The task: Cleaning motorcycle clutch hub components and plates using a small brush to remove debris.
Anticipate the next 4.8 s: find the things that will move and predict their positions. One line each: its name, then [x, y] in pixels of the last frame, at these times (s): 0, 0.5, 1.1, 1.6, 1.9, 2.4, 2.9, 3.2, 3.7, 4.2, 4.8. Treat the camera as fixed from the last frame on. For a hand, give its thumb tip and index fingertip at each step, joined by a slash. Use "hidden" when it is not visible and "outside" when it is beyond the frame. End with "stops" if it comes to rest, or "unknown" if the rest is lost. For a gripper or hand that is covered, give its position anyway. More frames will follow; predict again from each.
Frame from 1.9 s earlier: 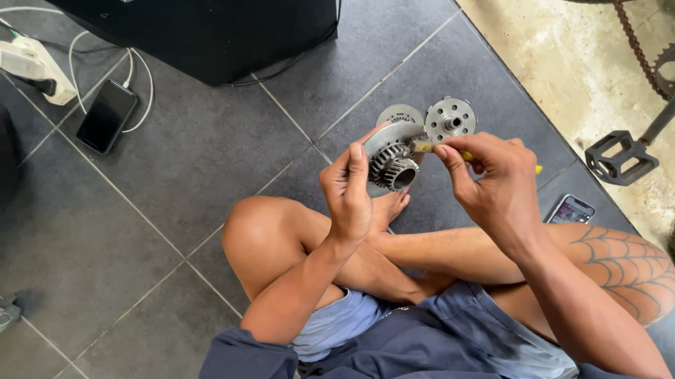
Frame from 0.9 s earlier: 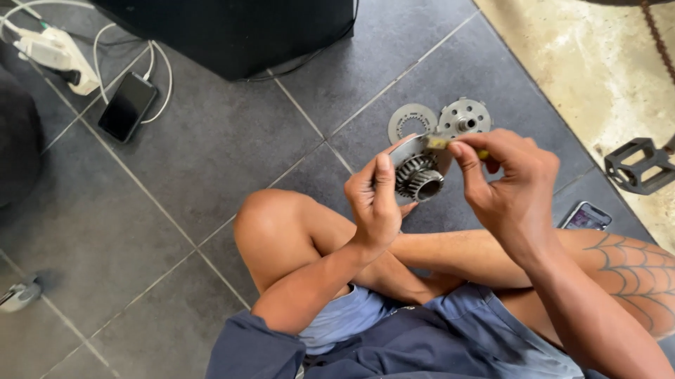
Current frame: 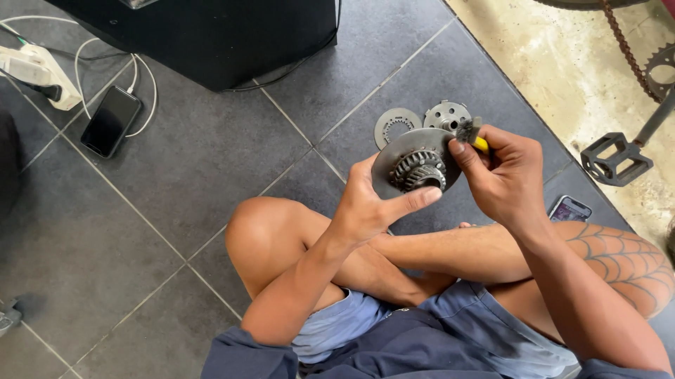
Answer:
metal clutch hub with gears: [418, 165] [394, 148] [403, 158] [415, 161] [417, 164] [417, 169] [416, 168] [414, 168] [408, 157] [401, 148] [397, 153]
small yellow-handled brush: [481, 144] [467, 151] [486, 139] [509, 131] [508, 139] [490, 154] [487, 153] [496, 144] [477, 146] [461, 145] [458, 151]
left hand: [440, 194]/[421, 163] [422, 170]/[408, 157] [434, 178]/[417, 147] [432, 188]/[423, 145] [433, 191]/[423, 146] [434, 192]/[424, 147] [433, 192]/[424, 147] [432, 191]/[423, 146] [434, 175]/[416, 135] [419, 170]/[409, 150] [419, 167]/[412, 162]
right hand: [449, 141]/[458, 166] [457, 139]/[443, 152] [453, 128]/[454, 138] [448, 139]/[458, 132] [442, 149]/[452, 139] [442, 151]/[449, 146] [439, 151]/[447, 143] [442, 146]/[451, 139] [449, 131]/[448, 138] [445, 134]/[434, 160] [445, 141]/[440, 166]

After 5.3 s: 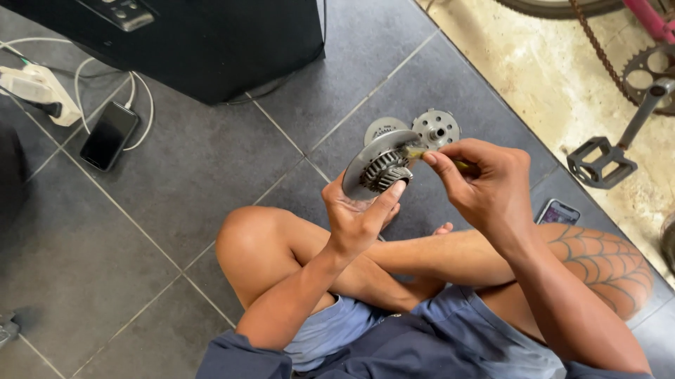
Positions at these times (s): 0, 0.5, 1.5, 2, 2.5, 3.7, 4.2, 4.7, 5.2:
metal clutch hub with gears: [383, 166] [389, 166] [386, 168] [389, 170] [384, 164] [373, 157] [379, 165] [391, 172] [392, 178]
small yellow-handled brush: [456, 162] [463, 159] [461, 157] [461, 158] [461, 153] [437, 161] [439, 162] [465, 157] [470, 155]
left hand: [401, 186]/[394, 168] [416, 184]/[406, 170] [414, 187]/[407, 168] [418, 184]/[410, 168] [415, 184]/[406, 168] [395, 180]/[386, 175] [403, 182]/[395, 174] [405, 197]/[399, 152] [406, 199]/[400, 155]
right hand: [430, 150]/[430, 165] [436, 149]/[437, 161] [425, 153]/[430, 159] [430, 151]/[432, 160] [432, 148]/[434, 156] [426, 150]/[422, 183] [425, 153]/[424, 172] [430, 159]/[436, 150] [427, 165]/[440, 160]

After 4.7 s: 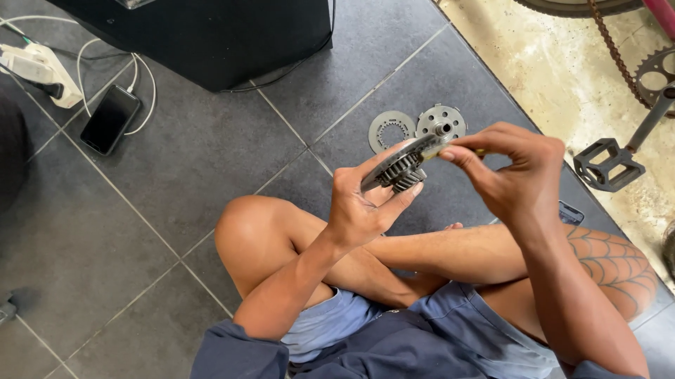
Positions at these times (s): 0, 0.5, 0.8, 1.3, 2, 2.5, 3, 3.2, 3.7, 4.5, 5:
small yellow-handled brush: [477, 152] [482, 150] [470, 157] [470, 154] [475, 156] [474, 158] [494, 136] [488, 119] [434, 139] [474, 159] [466, 167]
left hand: [413, 190]/[409, 143] [415, 192]/[411, 147] [418, 195]/[416, 148] [420, 196]/[417, 149] [423, 198]/[422, 158] [423, 198]/[420, 159] [420, 193]/[413, 149] [423, 188]/[406, 147] [418, 174]/[402, 148] [418, 177]/[414, 146] [413, 174]/[410, 144]
right hand: [441, 153]/[448, 143] [437, 158]/[451, 153] [431, 164]/[444, 161] [425, 161]/[442, 157] [431, 156]/[447, 155] [433, 156]/[447, 156] [455, 130]/[467, 132] [492, 114]/[479, 125] [431, 132]/[415, 141] [448, 148]/[438, 157] [431, 159]/[428, 168]

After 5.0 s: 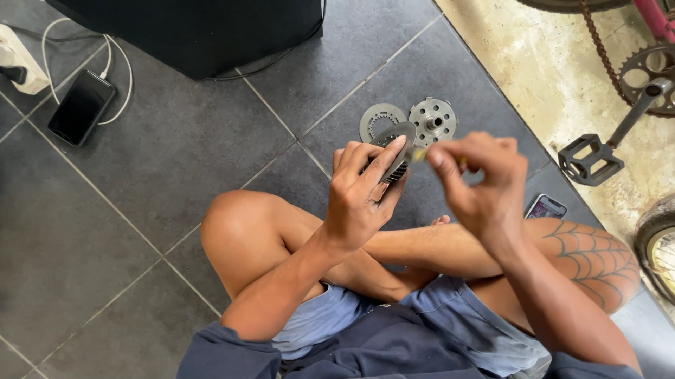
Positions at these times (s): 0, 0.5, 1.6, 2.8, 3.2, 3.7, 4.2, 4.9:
metal clutch hub with gears: [392, 153] [390, 150] [391, 153] [396, 167] [396, 169] [395, 167] [394, 168] [400, 171]
small yellow-handled brush: [460, 159] [481, 145] [459, 164] [466, 159] [471, 153] [459, 165] [465, 163] [466, 146]
left hand: [407, 167]/[405, 135] [405, 167]/[406, 135] [407, 168]/[403, 137] [419, 184]/[406, 159] [418, 177]/[402, 160] [418, 173]/[402, 158] [417, 175]/[402, 161] [429, 199]/[418, 156]
right hand: [425, 151]/[422, 160] [431, 140]/[431, 149] [418, 152]/[420, 160] [443, 144]/[433, 158] [441, 145]/[434, 162] [432, 151]/[427, 168] [432, 154]/[429, 172] [428, 151]/[442, 158]

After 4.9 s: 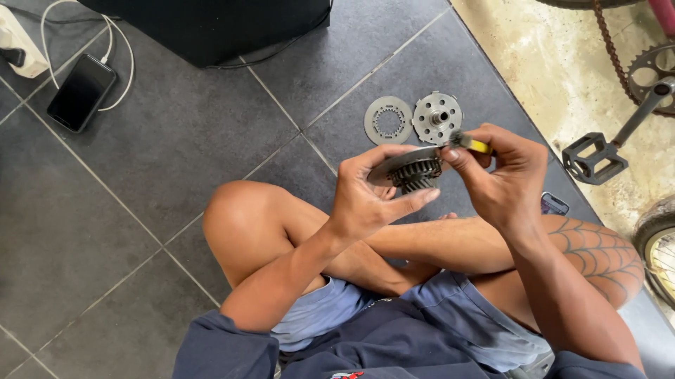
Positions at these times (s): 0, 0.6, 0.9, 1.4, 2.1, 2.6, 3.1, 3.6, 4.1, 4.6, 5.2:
metal clutch hub with gears: [408, 168] [402, 154] [401, 154] [407, 161] [415, 172] [409, 174] [400, 171] [406, 169] [405, 174] [411, 173] [410, 172]
small yellow-handled brush: [477, 145] [453, 144] [484, 122] [461, 159] [506, 139] [478, 160] [497, 137] [472, 162] [498, 141] [500, 147] [482, 134]
left hand: [437, 198]/[429, 153] [370, 159]/[393, 130] [382, 171]/[397, 132] [401, 171]/[412, 133] [422, 183]/[432, 145] [412, 185]/[427, 148] [410, 175]/[420, 144] [406, 181]/[422, 145] [414, 180]/[425, 149] [418, 182]/[426, 150] [416, 177]/[422, 151]
right hand: [438, 149]/[451, 157] [441, 128]/[438, 164] [487, 116]/[464, 108] [441, 145]/[434, 138] [454, 136]/[454, 148] [426, 155]/[435, 163] [432, 137]/[442, 145] [416, 156]/[424, 166] [431, 136]/[440, 145] [457, 139]/[463, 147] [450, 126]/[451, 138]

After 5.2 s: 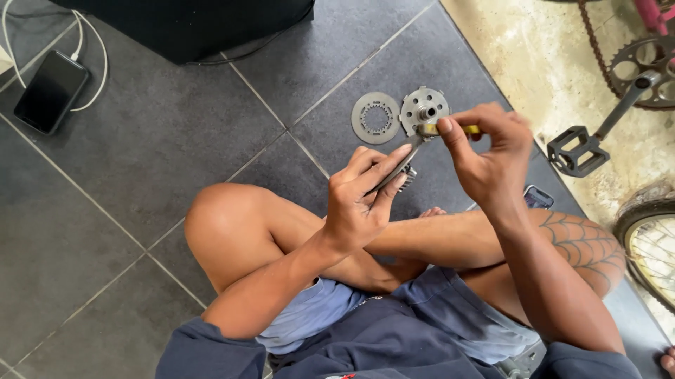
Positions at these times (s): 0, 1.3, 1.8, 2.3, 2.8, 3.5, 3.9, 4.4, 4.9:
metal clutch hub with gears: [398, 168] [395, 165] [400, 155] [383, 162] [383, 164] [389, 159] [385, 159] [386, 163] [401, 156]
small yellow-handled brush: [468, 128] [462, 122] [474, 126] [460, 120] [453, 171] [447, 170] [452, 164] [479, 128] [474, 128]
left hand: [403, 174]/[409, 147] [401, 169]/[407, 144] [421, 200]/[397, 138] [410, 178]/[395, 147] [407, 175]/[400, 148] [408, 171]/[401, 142] [405, 167]/[399, 138] [407, 172]/[401, 139] [424, 198]/[406, 138]
right hand: [436, 121]/[438, 133] [440, 109]/[438, 123] [430, 130]/[433, 125] [460, 117]/[443, 117] [407, 165]/[406, 161] [396, 167]/[413, 173] [396, 156]/[412, 164] [439, 115]/[444, 124] [428, 131]/[434, 132]

